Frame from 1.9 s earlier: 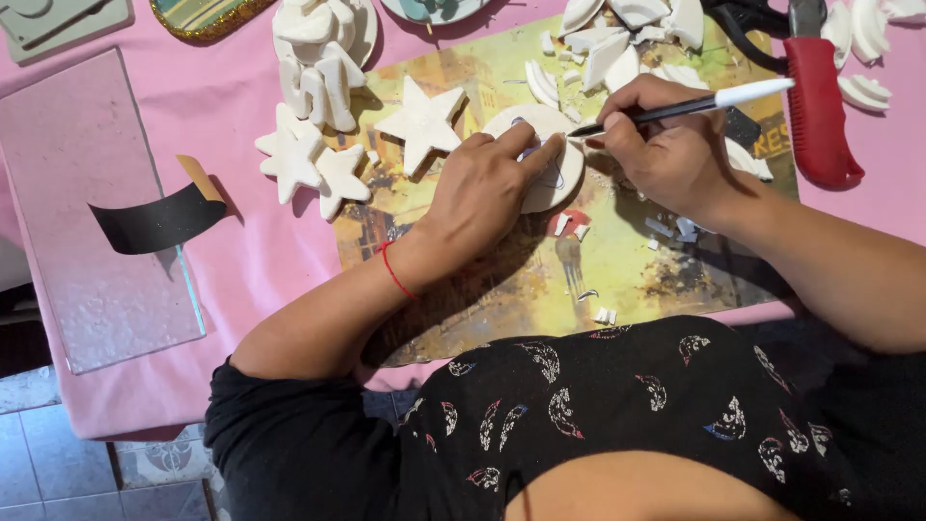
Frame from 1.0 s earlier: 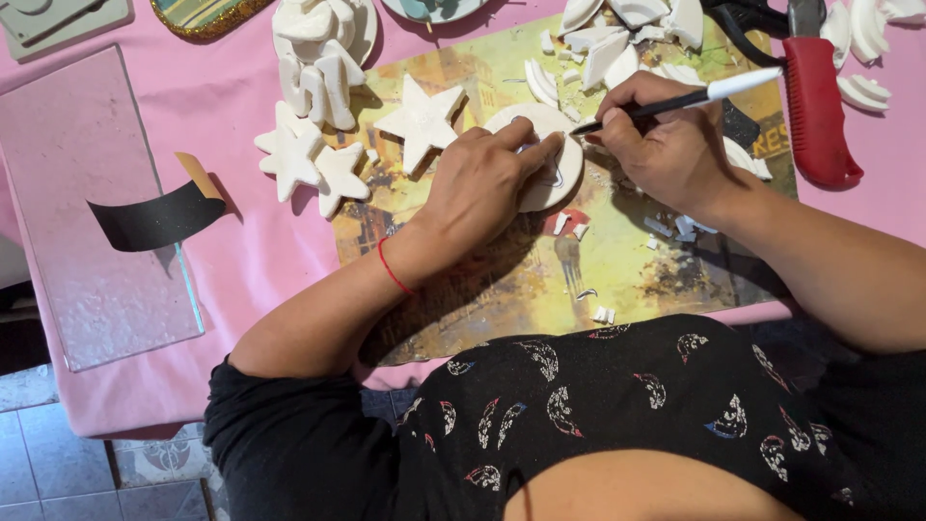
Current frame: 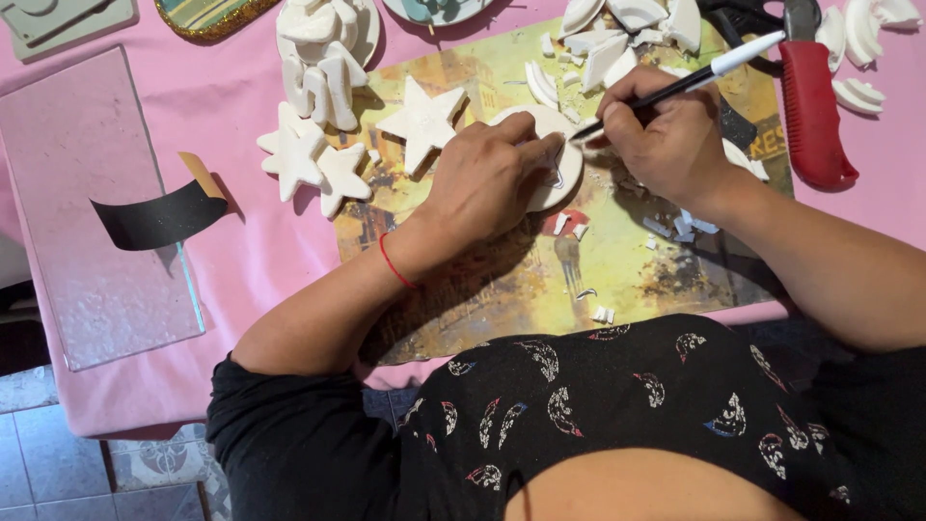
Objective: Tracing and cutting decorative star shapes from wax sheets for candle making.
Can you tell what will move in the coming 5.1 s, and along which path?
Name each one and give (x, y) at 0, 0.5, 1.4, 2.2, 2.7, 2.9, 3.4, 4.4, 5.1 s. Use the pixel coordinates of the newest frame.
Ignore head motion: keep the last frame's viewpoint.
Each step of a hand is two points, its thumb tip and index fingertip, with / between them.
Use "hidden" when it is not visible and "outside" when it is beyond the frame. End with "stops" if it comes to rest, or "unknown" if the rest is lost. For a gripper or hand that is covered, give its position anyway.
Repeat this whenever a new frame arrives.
black pen with white cap: (677, 87) (684, 80) (644, 169) (640, 156) (647, 155) (652, 152) (664, 125) (616, 144) (610, 138)
left hand: (544, 167)/(555, 139) (542, 170)/(555, 140) (549, 164)/(561, 147) (523, 167)/(556, 146) (522, 165)/(555, 143) (525, 166)/(555, 146) (527, 167)/(555, 148) (502, 184)/(555, 144) (508, 189)/(548, 155)
right hand: (611, 108)/(605, 115) (615, 102)/(608, 113) (586, 163)/(588, 176) (574, 180)/(563, 179) (582, 181)/(576, 186) (589, 179)/(586, 186) (598, 162)/(594, 171) (560, 177)/(555, 184) (556, 169)/(554, 179)

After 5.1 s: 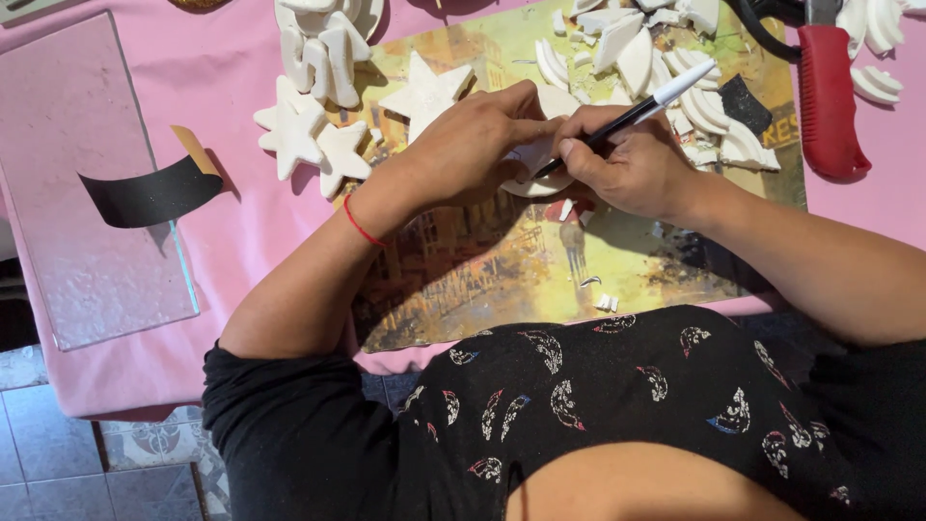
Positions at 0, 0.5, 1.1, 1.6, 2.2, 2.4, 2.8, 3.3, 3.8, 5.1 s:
black pen with white cap: (622, 120) (645, 97) (621, 119) (609, 129) (621, 140) (614, 155) (593, 166) (599, 162) (568, 85) (570, 79)
left hand: (513, 171)/(556, 137) (511, 171)/(565, 128) (498, 165)/(556, 136) (499, 168)/(560, 130) (503, 168)/(550, 114) (510, 157)/(528, 127) (567, 192)/(550, 174) (602, 214)/(562, 169) (629, 220)/(574, 235) (642, 201)/(577, 199)
right hand: (564, 151)/(562, 162) (581, 126)/(574, 139) (564, 150)/(546, 160) (556, 161)/(544, 170) (575, 139)/(572, 141) (573, 155)/(588, 162) (569, 176)/(571, 144) (565, 159)/(585, 159) (542, 142)/(536, 143) (539, 127)/(531, 129)

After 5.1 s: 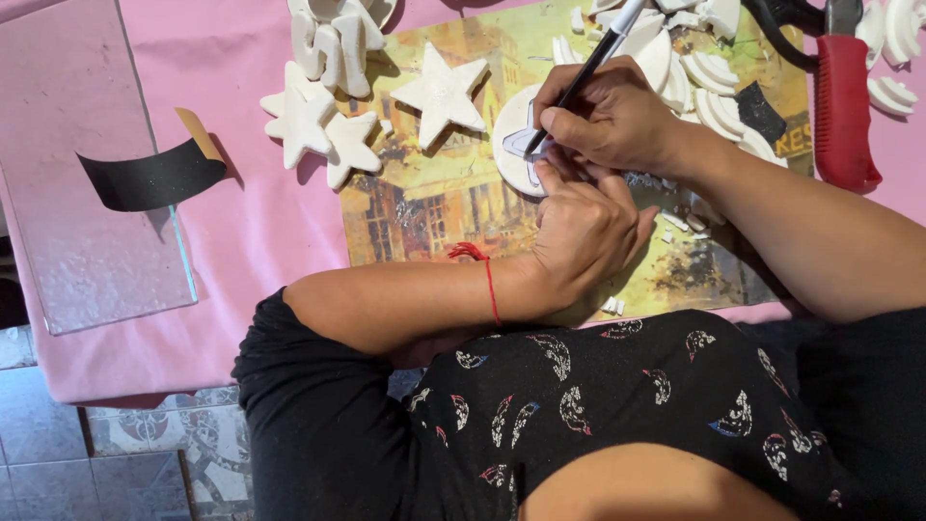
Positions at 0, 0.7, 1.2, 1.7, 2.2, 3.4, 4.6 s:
black pen with white cap: (586, 72) (589, 72) (591, 74) (608, 54) (612, 70) (764, 22) (728, 45)
paper star template: (540, 142) (540, 142) (540, 142) (540, 142) (540, 142) (572, 191) (514, 234)
left hand: (650, 201)/(585, 197) (650, 204)/(587, 208) (647, 203)/(587, 207) (649, 207)/(576, 163) (651, 207)/(585, 188) (594, 211)/(587, 199) (526, 133)/(517, 99)
right hand: (551, 121)/(542, 123) (542, 122)/(534, 121) (539, 119)/(531, 120) (570, 80)/(561, 80) (551, 110)/(543, 109) (657, 24)/(629, 21) (779, 109)/(810, 93)

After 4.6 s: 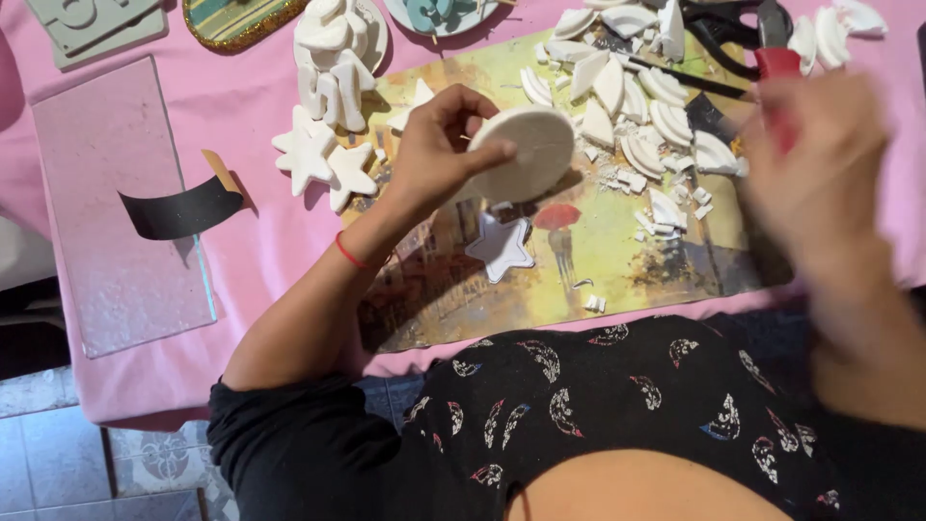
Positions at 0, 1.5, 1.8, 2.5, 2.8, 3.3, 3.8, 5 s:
round white wax disc: (521, 153) (527, 120) (508, 104) (511, 126) (513, 132) stops
red utility knife: (778, 90) (778, 90) (778, 90) (795, 81) (682, 134) (622, 132) (619, 136) (619, 150)
left hand: (506, 153)/(494, 123) (529, 119)/(507, 80) (506, 97)/(492, 77) (519, 140)/(499, 100) (525, 151)/(503, 91) (527, 138)/(511, 108) stops

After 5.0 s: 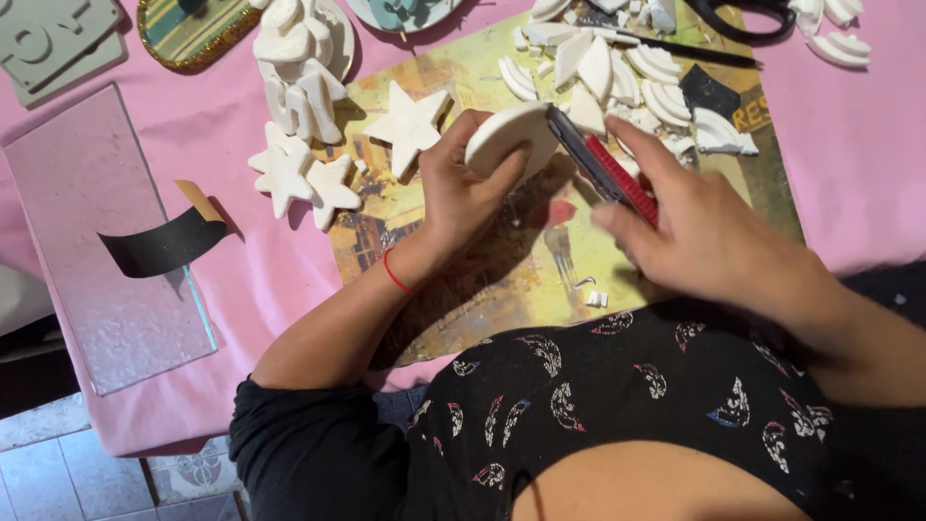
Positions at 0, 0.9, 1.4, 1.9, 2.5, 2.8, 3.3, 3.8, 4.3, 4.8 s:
round white wax disc: (512, 148) (504, 141) (505, 145) (505, 143) (503, 144) (504, 144) (502, 144) (499, 132) (486, 125) (489, 111)
red utility knife: (603, 169) (597, 166) (594, 171) (591, 173) (589, 185) (589, 188) (591, 192) (596, 186) (595, 193) (581, 191)
left hand: (522, 150)/(509, 121) (516, 144)/(499, 117) (515, 146)/(501, 116) (515, 145)/(499, 114) (514, 144)/(499, 115) (514, 143)/(499, 115) (513, 141)/(496, 113) (527, 162)/(484, 110) (497, 147)/(467, 86) (501, 135)/(479, 85)
right hand: (601, 208)/(611, 120) (607, 203)/(601, 127) (602, 200)/(588, 135) (599, 194)/(583, 136) (596, 198)/(580, 140) (596, 202)/(582, 146) (598, 213)/(581, 158) (595, 209)/(588, 146) (616, 218)/(607, 152) (600, 218)/(583, 153)

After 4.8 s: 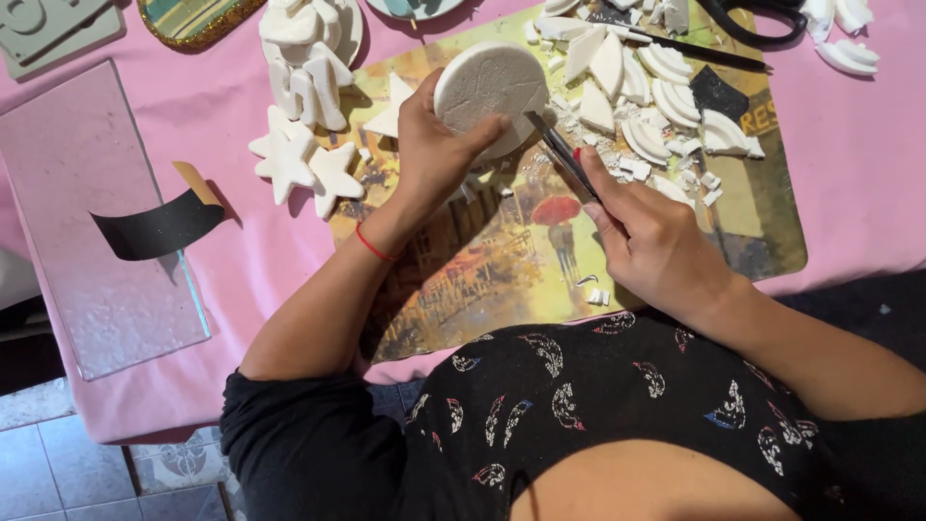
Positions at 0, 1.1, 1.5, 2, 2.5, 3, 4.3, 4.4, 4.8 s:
round white wax disc: (491, 101) (489, 103) (491, 102) (489, 101) (489, 86) (437, 59) (490, 105) (504, 116) (523, 126)
red utility knife: (586, 181) (573, 183) (570, 181) (570, 185) (569, 178) (607, 149) (659, 90) (658, 97) (631, 104)
left hand: (502, 127)/(481, 74) (503, 123)/(477, 76) (504, 119)/(477, 72) (503, 121)/(476, 78) (507, 117)/(475, 82) (459, 94)/(410, 26) (504, 147)/(472, 71) (511, 156)/(475, 85) (510, 157)/(498, 104)
right hand: (600, 213)/(585, 145) (584, 212)/(575, 140) (580, 205)/(570, 133) (576, 207)/(566, 135) (576, 209)/(565, 139) (611, 182)/(627, 120) (600, 150)/(631, 129) (601, 134)/(645, 128) (583, 164)/(599, 130)

